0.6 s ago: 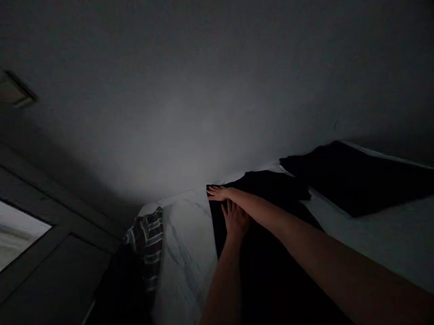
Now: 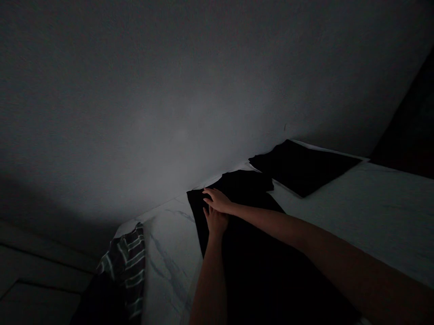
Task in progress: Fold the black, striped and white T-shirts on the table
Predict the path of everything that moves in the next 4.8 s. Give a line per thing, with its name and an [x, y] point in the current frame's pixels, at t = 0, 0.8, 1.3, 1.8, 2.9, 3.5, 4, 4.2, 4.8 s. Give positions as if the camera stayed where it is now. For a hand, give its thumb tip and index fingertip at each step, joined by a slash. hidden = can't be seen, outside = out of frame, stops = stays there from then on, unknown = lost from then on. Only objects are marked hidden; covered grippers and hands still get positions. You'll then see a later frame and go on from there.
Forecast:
black T-shirt: [258, 253] [252, 249] [250, 244] [261, 249] [259, 256] [258, 260] [254, 255] [251, 255] [255, 249]
left hand: [225, 211]/[221, 200] [285, 180]/[275, 176] [271, 171]/[269, 165] unknown
right hand: [210, 201]/[205, 196] [318, 251]/[311, 243] [319, 253]/[305, 242] [333, 267]/[306, 249] [258, 208]/[253, 209] [228, 184]/[228, 177] [267, 257]/[253, 230] [288, 287]/[267, 248] outside/[323, 317]

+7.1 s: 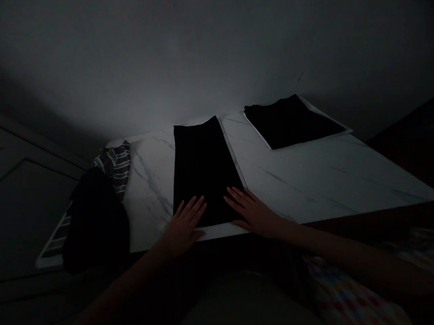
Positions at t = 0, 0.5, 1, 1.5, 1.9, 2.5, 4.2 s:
black T-shirt: [205, 172] [205, 174] [204, 172] [207, 162] [206, 159] [206, 158] [263, 58]
left hand: [202, 230]/[207, 206] [177, 220]/[190, 217] [175, 207]/[179, 203] [180, 142]/[180, 138] [176, 140]/[174, 133] [182, 146]/[171, 141] [235, 67]/[230, 61]
right hand: [231, 220]/[223, 199] [246, 205]/[233, 206] [250, 179]/[239, 178] [213, 135]/[216, 130] [217, 130]/[220, 124] [213, 135]/[218, 127] unknown

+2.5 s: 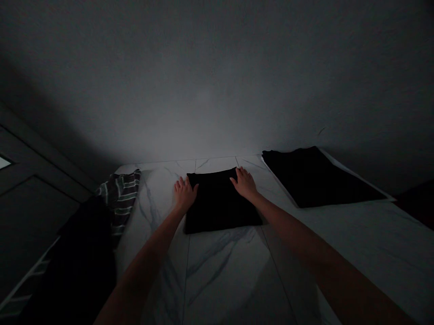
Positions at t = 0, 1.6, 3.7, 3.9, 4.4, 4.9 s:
black T-shirt: [220, 200] [296, 123] [347, 186] stops
dark navy-black T-shirt: [76, 264] [76, 264] [76, 264] [81, 293] [87, 284] [242, 253]
left hand: [196, 184]/[185, 176] [266, 122]/[259, 115] [136, 213]/[129, 207] [100, 238]/[91, 238] [137, 219]/[139, 224] [247, 200]/[250, 200]

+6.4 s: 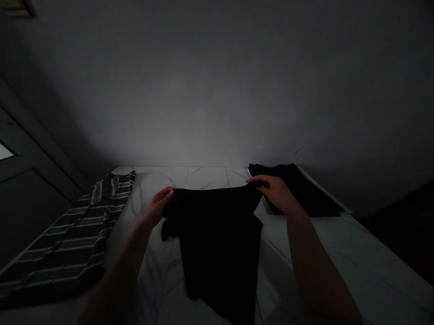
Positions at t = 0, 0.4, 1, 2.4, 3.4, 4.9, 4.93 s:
dark navy-black T-shirt: [217, 244] [224, 250] [218, 239] [223, 234] [232, 227] [200, 234] [200, 234]
left hand: [175, 191]/[175, 195] [207, 200]/[205, 188] [220, 184]/[218, 186] [200, 199]/[196, 197] [180, 154]/[181, 155] [167, 163]/[166, 164] [170, 167]/[169, 168]
right hand: [252, 185]/[247, 183] [232, 193]/[227, 192] [246, 192]/[240, 191] [303, 160]/[299, 165] [257, 168]/[257, 167] [235, 166]/[238, 170] [233, 170]/[236, 175]

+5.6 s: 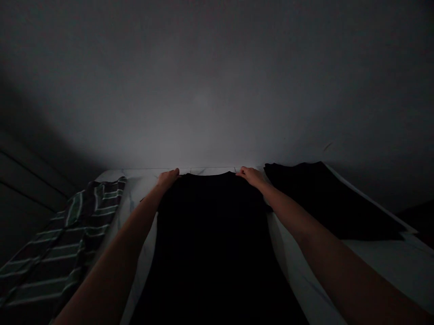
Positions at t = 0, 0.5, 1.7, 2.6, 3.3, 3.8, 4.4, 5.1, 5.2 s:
dark navy-black T-shirt: [214, 253] [213, 257] [216, 268] [216, 268] [217, 278] [214, 288] [214, 288] [205, 263] [205, 260]
left hand: [180, 177]/[177, 176] [165, 188]/[159, 192] [202, 255]/[212, 237] outside outside [208, 227]/[208, 209] [180, 214]/[175, 202] [261, 197]/[257, 192] [264, 198]/[257, 190]

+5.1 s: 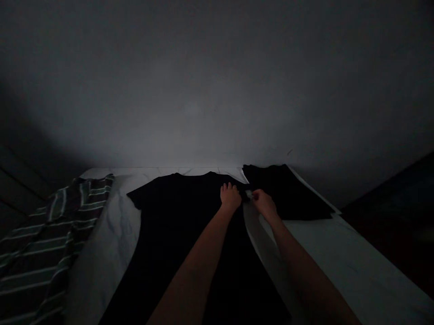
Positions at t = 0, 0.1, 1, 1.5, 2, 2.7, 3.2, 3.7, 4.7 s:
dark navy-black T-shirt: [190, 246] [190, 243] [190, 235] [196, 243] [203, 240] [200, 239] [201, 243] [206, 241] [209, 248]
left hand: [238, 192]/[236, 188] [240, 192]/[236, 187] [246, 197]/[238, 186] [249, 199]/[239, 185] [184, 177]/[186, 173] [164, 176]/[166, 175] [137, 189]/[130, 186] [133, 192]/[130, 191] outside/[138, 307]
right hand: [253, 199]/[251, 196] [252, 202]/[249, 198] [247, 185]/[244, 181] [226, 185]/[222, 183] [208, 171]/[210, 170] unknown

